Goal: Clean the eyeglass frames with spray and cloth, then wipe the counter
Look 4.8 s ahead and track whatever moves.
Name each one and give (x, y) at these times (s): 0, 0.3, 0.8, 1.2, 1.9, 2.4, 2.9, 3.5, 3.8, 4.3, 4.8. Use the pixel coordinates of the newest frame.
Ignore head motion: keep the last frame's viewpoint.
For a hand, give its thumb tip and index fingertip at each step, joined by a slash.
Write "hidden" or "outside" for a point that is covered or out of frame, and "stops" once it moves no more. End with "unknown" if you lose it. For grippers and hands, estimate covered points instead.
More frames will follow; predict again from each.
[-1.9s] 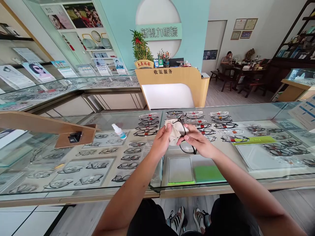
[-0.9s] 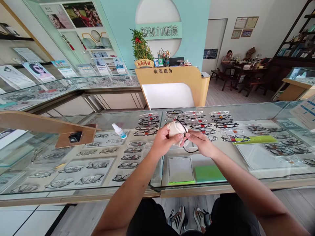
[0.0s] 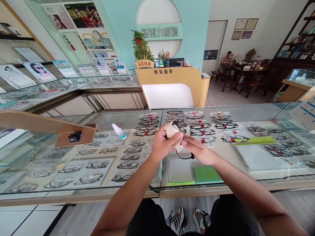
black-framed eyeglasses: (181, 142) (180, 143) (180, 141) (184, 136) (190, 133) (192, 137) (193, 136) (187, 65) (181, 71) (184, 68) (185, 69)
beige cleaning cloth: (174, 134) (172, 134) (172, 133) (165, 131) (165, 131) (172, 135) (172, 137) (145, 93) (143, 93) (145, 92) (149, 92)
left hand: (183, 133)/(176, 133) (173, 125)/(173, 135) (180, 129)/(176, 130) (157, 119)/(162, 124) (169, 125)/(168, 125) (187, 145)/(179, 122) (188, 142)/(178, 120) (177, 83)/(132, 41) (174, 84)/(134, 47) (174, 87)/(138, 45) (174, 87)/(141, 49)
right hand: (181, 142)/(173, 149) (181, 142)/(173, 154) (182, 140)/(174, 152) (190, 131)/(179, 146) (196, 127)/(185, 143) (197, 127)/(193, 151) (206, 118)/(195, 137) (209, 94)/(237, 43) (203, 93)/(222, 53) (202, 91)/(224, 50) (204, 90)/(224, 51)

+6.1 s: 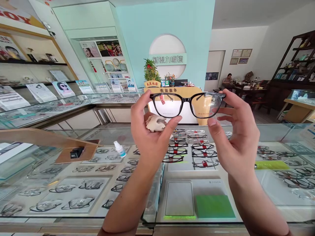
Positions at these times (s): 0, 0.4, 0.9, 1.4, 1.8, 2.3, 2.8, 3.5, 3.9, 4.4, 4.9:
black-framed eyeglasses: (187, 104) (187, 105) (187, 105) (187, 105) (182, 102) (183, 103) (187, 106) (189, 108) (193, 109) (194, 108) (189, 107)
beige cleaning cloth: (156, 123) (157, 126) (157, 127) (157, 127) (154, 121) (156, 121) (159, 128) (161, 124) (165, 124) (165, 123) (163, 127)
left hand: (180, 118)/(150, 92) (183, 121)/(149, 93) (183, 123)/(148, 93) (181, 119)/(149, 92) (176, 115)/(147, 87) (178, 116)/(148, 89) (185, 121)/(153, 96) (186, 120)/(151, 94) (188, 123)/(158, 95) (188, 124)/(158, 97) (185, 122)/(156, 100)
right hand: (210, 123)/(223, 91) (208, 121)/(218, 94) (207, 120)/(216, 95) (209, 119)/(217, 94) (210, 121)/(218, 93) (213, 120)/(221, 93) (212, 113)/(214, 97) (227, 107)/(221, 99) (232, 103)/(222, 102) (230, 102)/(222, 101) (227, 103)/(215, 103)

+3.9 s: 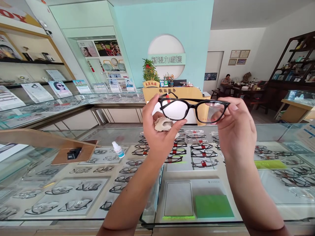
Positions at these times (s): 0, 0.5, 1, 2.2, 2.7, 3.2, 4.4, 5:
black-framed eyeglasses: (192, 109) (193, 108) (188, 108) (198, 104) (159, 129) (149, 154) (140, 163) (142, 160)
beige cleaning cloth: (164, 125) (164, 124) (162, 127) (180, 142) (176, 189) (172, 195) stops
left hand: (187, 124)/(158, 96) (187, 124)/(157, 97) (185, 123)/(155, 100) (185, 109)/(194, 125) (198, 198)/(193, 196) (188, 216)/(184, 202) (189, 215)/(183, 198) (190, 214)/(184, 198)
right hand: (231, 104)/(220, 102) (229, 102)/(221, 101) (226, 104)/(214, 103) (199, 118)/(198, 116) (164, 142)/(166, 140) (142, 157)/(143, 158) (138, 157)/(143, 157) (143, 152)/(143, 152)

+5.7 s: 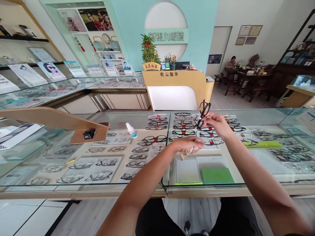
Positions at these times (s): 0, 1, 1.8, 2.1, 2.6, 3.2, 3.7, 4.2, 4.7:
dark round-framed eyeglasses: (203, 115) (196, 127) (195, 129) (195, 131) (194, 132) (201, 131) (203, 124) (221, 109) (219, 110)
beige cleaning cloth: (189, 151) (187, 130) (187, 125) (187, 126) (187, 126) (186, 124) (197, 135) (198, 140) (200, 161)
left hand: (207, 149)/(201, 149) (194, 123)/(191, 126) (193, 126)/(190, 126) (192, 127)/(191, 128) (193, 128)/(190, 129) (186, 120)/(187, 119) (200, 133)/(201, 131) (206, 140)/(204, 139) (182, 121)/(183, 119)
right hand: (202, 119)/(203, 118) (203, 125)/(197, 127) (198, 127)/(200, 126) (198, 130)/(198, 129) (198, 131)/(198, 131) (204, 129)/(205, 130) (211, 120)/(208, 121) (227, 108)/(223, 111) (226, 110)/(223, 113)

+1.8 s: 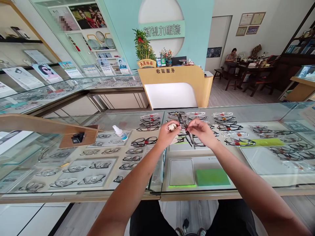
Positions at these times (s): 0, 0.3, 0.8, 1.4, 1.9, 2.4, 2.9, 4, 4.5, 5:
dark round-framed eyeglasses: (186, 130) (186, 132) (185, 133) (192, 133) (194, 125) (213, 108) (211, 110) (199, 120) (194, 125) (191, 127)
beige cleaning cloth: (172, 128) (174, 129) (174, 129) (171, 127) (183, 139) (184, 145) (187, 167) stops
small white spray bottle: (120, 133) (120, 133) (120, 133) (120, 133) (120, 133) (120, 133) (120, 133) (149, 116) (170, 130) (172, 130)
left hand: (182, 128)/(179, 128) (181, 129)/(181, 130) (182, 130)/(179, 131) (174, 122)/(175, 121) (189, 135)/(190, 133) (195, 144)/(194, 142) (170, 123)/(171, 120) (156, 115)/(152, 113) (165, 118)/(171, 131) (169, 120)/(176, 132)
right hand: (187, 129)/(189, 128) (187, 132)/(187, 131) (186, 134)/(187, 134) (193, 131)/(194, 133) (198, 123)/(196, 123) (216, 109)/(213, 112) (215, 110)/(213, 113) (200, 121)/(203, 124) (192, 126)/(196, 128) (189, 129)/(193, 130)

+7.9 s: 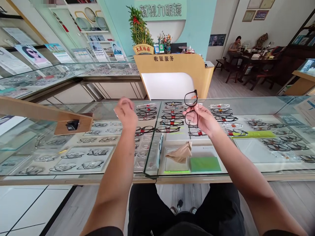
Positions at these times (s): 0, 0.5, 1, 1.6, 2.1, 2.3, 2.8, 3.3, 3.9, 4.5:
dark round-framed eyeglasses: (191, 108) (192, 107) (192, 107) (192, 108) (192, 107) (191, 108) (192, 108) (188, 112) (186, 114) (184, 114)
beige cleaning cloth: (180, 153) (182, 153) (181, 155) (181, 153) (179, 130) (180, 126) (181, 123) (181, 124) (180, 130) (180, 131)
left hand: (126, 101)/(132, 108) (187, 141)/(178, 144) (188, 150)/(190, 154) (186, 149)/(186, 150) (177, 116)/(176, 117) (173, 113)/(175, 113) (174, 115)/(178, 113) (185, 124)/(177, 117) (185, 128)/(186, 124) (184, 126)/(186, 126)
right hand: (194, 107)/(194, 110) (196, 105)/(196, 109) (195, 106)/(195, 109) (195, 106)/(194, 109) (195, 107)/(195, 110) (193, 107)/(195, 112) (191, 107)/(194, 112) (186, 112)/(189, 116) (185, 113)/(188, 118) (183, 114)/(187, 119)

